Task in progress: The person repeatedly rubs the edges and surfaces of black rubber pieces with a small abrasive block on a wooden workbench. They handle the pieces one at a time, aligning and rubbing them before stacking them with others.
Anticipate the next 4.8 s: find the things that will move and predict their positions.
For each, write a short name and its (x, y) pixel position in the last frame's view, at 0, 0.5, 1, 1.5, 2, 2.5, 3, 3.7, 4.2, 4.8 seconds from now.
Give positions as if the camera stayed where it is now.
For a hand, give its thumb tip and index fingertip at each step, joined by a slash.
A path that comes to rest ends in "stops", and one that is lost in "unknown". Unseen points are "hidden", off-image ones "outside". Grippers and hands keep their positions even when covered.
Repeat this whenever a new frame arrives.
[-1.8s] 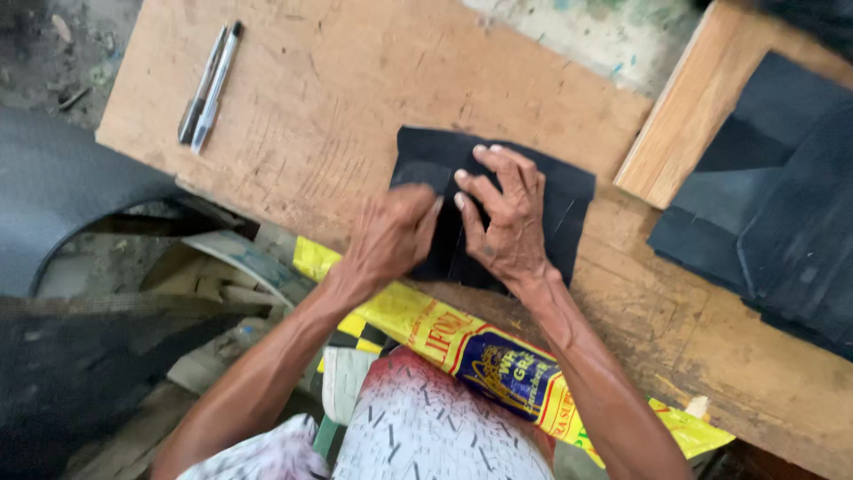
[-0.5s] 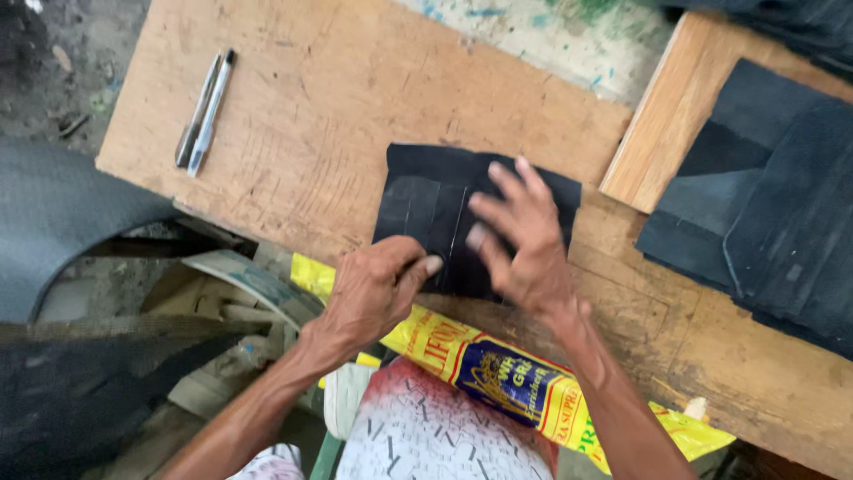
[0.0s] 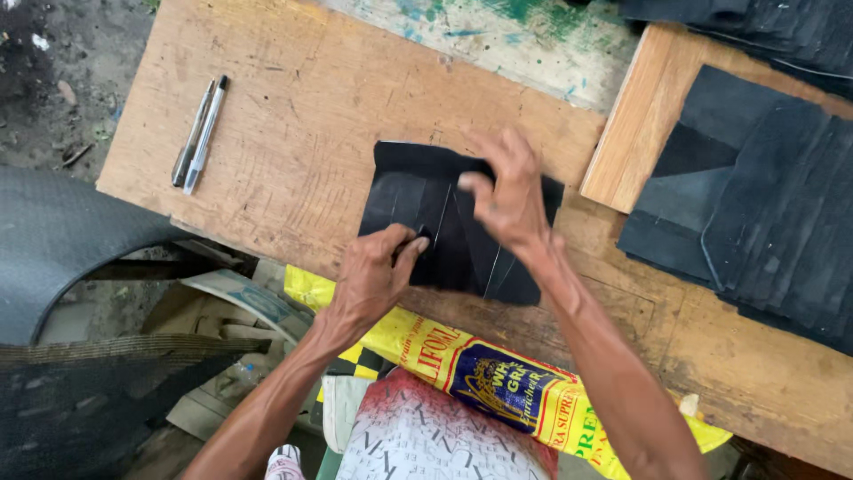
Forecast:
black patchwork rubber sheet with attached border: (460, 221) (463, 188) (465, 184) (465, 187) (470, 179) (469, 179) (463, 183) (441, 197) (443, 190) (413, 179)
small black abrasive block: (420, 237) hidden hidden hidden hidden (431, 263) (419, 191) hidden hidden hidden
left hand: (422, 241)/(412, 243) (442, 186)/(425, 206) (441, 223)/(421, 239) (446, 192)/(428, 208) (450, 181)/(432, 194) (423, 228)/(416, 232) (429, 190)/(413, 200) (443, 135)/(432, 148) (419, 187)/(402, 202) (486, 190)/(467, 201)
right hand: (461, 180)/(469, 129) (466, 202)/(464, 185) (467, 201)/(465, 183) (469, 199)/(466, 181) (470, 199)/(469, 181) (472, 193)/(483, 151) (498, 186)/(502, 143) (480, 224)/(477, 191) (530, 227)/(526, 199) (496, 228)/(503, 206)

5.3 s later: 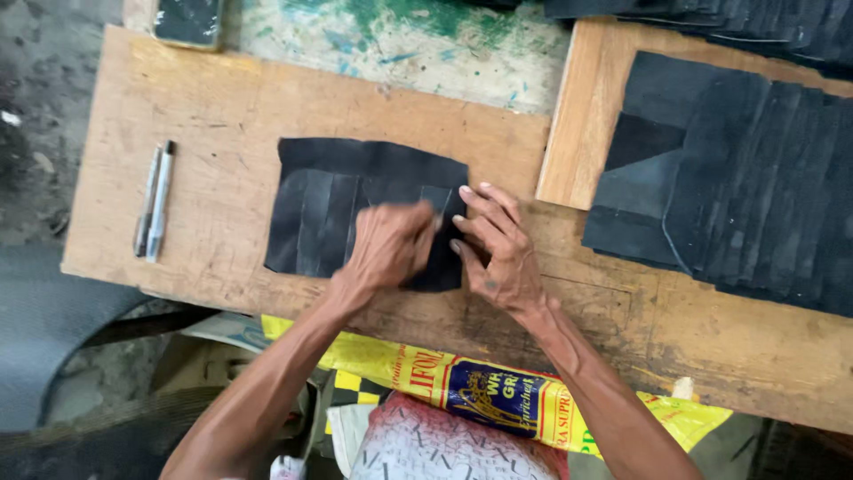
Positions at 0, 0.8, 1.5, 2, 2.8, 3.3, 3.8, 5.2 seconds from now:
black patchwork rubber sheet with attached border: (367, 213) (378, 207) (381, 210) (376, 212) (374, 206) (373, 204) (376, 200) outside
left hand: (438, 221)/(417, 230) (431, 211)/(409, 226) (431, 212)/(413, 223) (431, 216)/(414, 231) (434, 176)/(420, 190) (427, 231)/(410, 238) (422, 253)/(406, 261) (250, 147)/(247, 157)
right hand: (460, 244)/(462, 221) (455, 227)/(450, 218) (448, 229)/(453, 216) (450, 226)/(455, 213) (452, 227)/(456, 214) (454, 219)/(458, 208) (454, 221)/(458, 206) outside

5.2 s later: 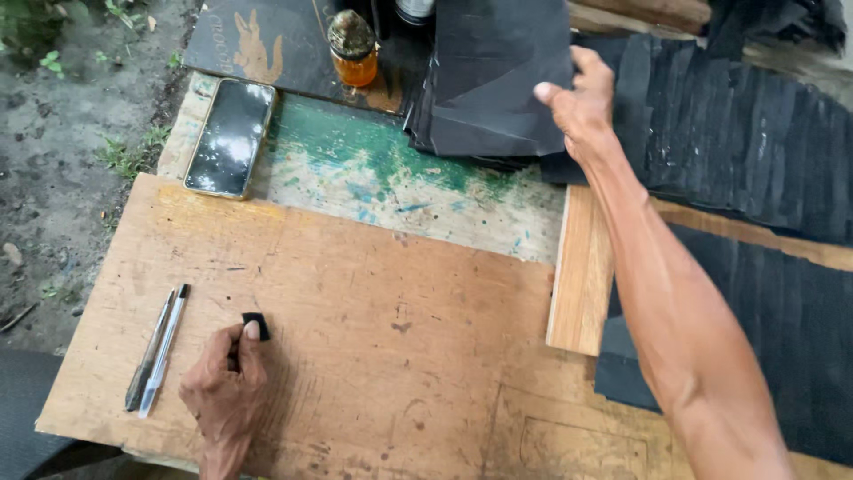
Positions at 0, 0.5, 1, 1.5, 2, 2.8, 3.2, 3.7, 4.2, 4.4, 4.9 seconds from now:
black patchwork rubber sheet with attached border: (500, 69) (505, 68) (505, 74) (507, 162) stops
small black abrasive block: (255, 325) (252, 319) (254, 326) (257, 328) (262, 331) (285, 350) stops
black patchwork rubber sheet: (617, 333) (617, 333) (617, 333) (617, 333) (617, 333) (702, 320) (707, 320) (666, 337) (488, 365) (481, 375) (391, 343)
narrow black rubber strip: hidden hidden hidden hidden hidden (715, 321) (722, 325) (617, 313) (513, 355) (514, 363) (513, 318)
left hand: (252, 323)/(246, 331) (249, 319)/(243, 327) (250, 323)/(243, 331) (253, 327)/(245, 331) (258, 330)/(241, 326) (713, 435)/(728, 410) (704, 385)/(714, 373) (522, 337)/(519, 308) outside/(485, 427) (471, 469)/(484, 426) (343, 301)/(315, 269)
right hand: (532, 91)/(544, 51) (545, 85)/(566, 44) (550, 115)/(587, 74) (547, 128)/(579, 100) (572, 160)/(591, 127) (777, 376)/(789, 333) (775, 378)/(795, 338) (743, 367)/(746, 324) (512, 455)/(525, 397) (574, 437)/(557, 405) (528, 373)/(547, 345)

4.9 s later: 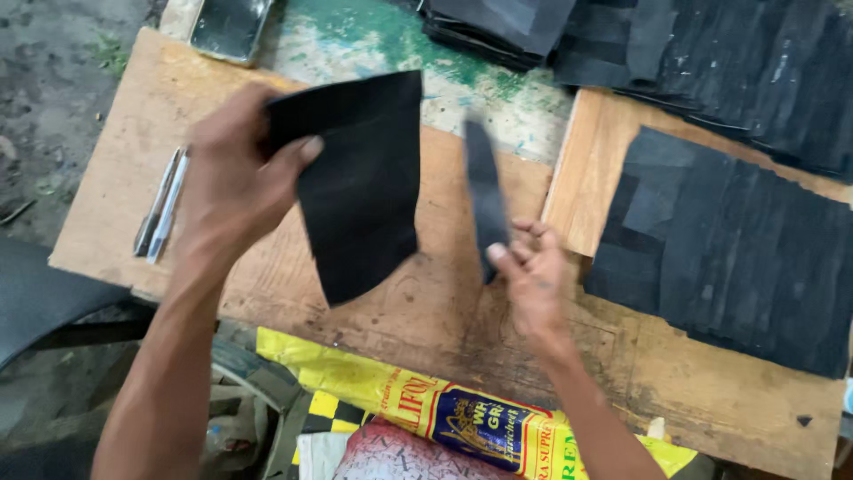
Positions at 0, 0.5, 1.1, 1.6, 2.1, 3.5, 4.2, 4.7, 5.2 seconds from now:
black patchwork rubber sheet: (357, 180) (362, 201) (371, 183) (391, 183) (408, 179) (410, 178) (410, 182) stops
narrow black rubber strip: (485, 196) (472, 198) (479, 201) (480, 199) (481, 186) (481, 175) (480, 178) (482, 185) (476, 188)
left hand: (313, 146)/(284, 107) (360, 261)/(316, 234) (353, 253)/(332, 232) (407, 256)/(379, 225) (435, 256)/(403, 219) (438, 257)/(406, 219) (442, 261)/(409, 222) (436, 247)/(414, 227) (439, 246)/(417, 236)
right hand: (492, 248)/(513, 224) (470, 262)/(472, 229) (473, 269)/(471, 232) (469, 261)/(469, 224) (471, 251)/(476, 204) (468, 250)/(473, 208) (460, 259)/(469, 212) (461, 254)/(470, 217) (459, 260)/(468, 215)

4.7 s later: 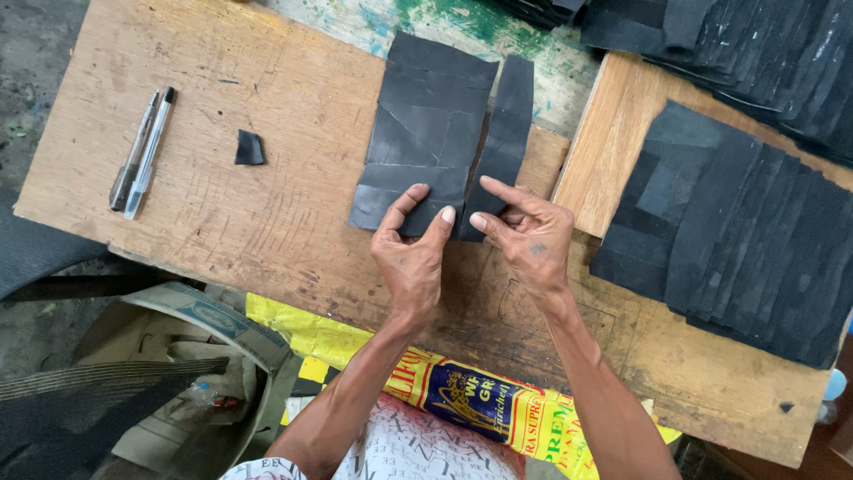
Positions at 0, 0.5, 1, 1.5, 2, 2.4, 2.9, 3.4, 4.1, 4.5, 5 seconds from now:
black patchwork rubber sheet: (422, 135) (424, 138) (427, 142) (431, 144) (426, 158) (429, 164) (432, 164) (433, 167) (432, 169) stops
narrow black rubber strip: (504, 145) (498, 149) (501, 152) (510, 153) (500, 158) (501, 164) (508, 171) (506, 172) (508, 174) (511, 172) (504, 172)
left hand: (447, 210)/(425, 187) (451, 209)/(426, 196) (453, 213)/(425, 203) (454, 213)/(430, 204) (449, 236)/(434, 215) (455, 210)/(456, 190) (462, 213)/(459, 187) (462, 238)/(470, 217) (461, 242)/(471, 214) (464, 239)/(474, 215) (470, 244)/(475, 218)
right hand: (473, 219)/(486, 180) (472, 227)/(486, 178) (470, 225)/(487, 172) (478, 207)/(493, 168) (474, 209)/(493, 177) (485, 219)/(490, 177) (491, 220)/(498, 178) (493, 217)/(500, 184) (493, 216)/(504, 184) (490, 214)/(501, 187) (487, 218)/(492, 185)

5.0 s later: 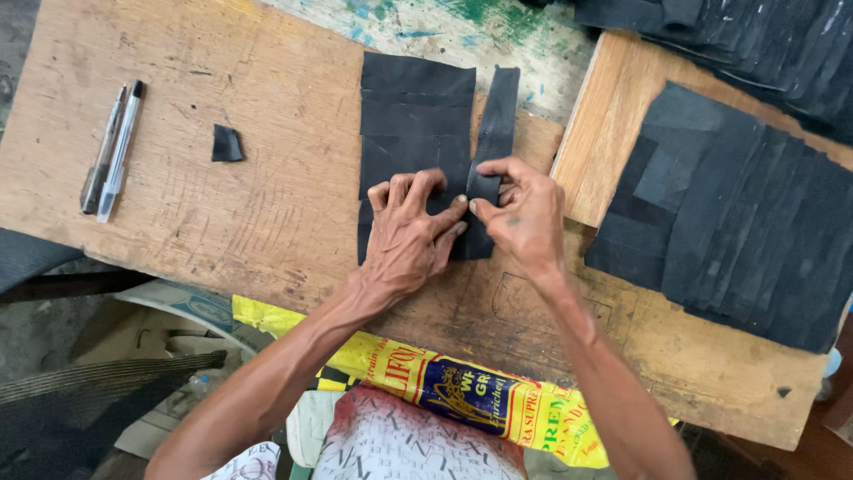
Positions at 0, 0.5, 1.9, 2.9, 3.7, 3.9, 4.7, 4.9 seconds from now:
black patchwork rubber sheet: (414, 156) (414, 158) (406, 179) (396, 224) stops
narrow black rubber strip: (493, 153) (491, 160) (484, 161) (479, 190) stops
left hand: (459, 229)/(464, 203) (458, 234)/(463, 200) (446, 141)/(468, 74) (440, 184)/(472, 163) (445, 179)/(474, 151) (440, 182)/(474, 154) (442, 177)/(471, 144) (442, 177)/(468, 147)
right hand: (476, 202)/(481, 167) (487, 179)/(496, 149) (476, 183)/(488, 140) (469, 202)/(475, 157) (468, 196)/(475, 153) (467, 201)/(476, 157) (468, 193)/(478, 159) (467, 191)/(475, 158)

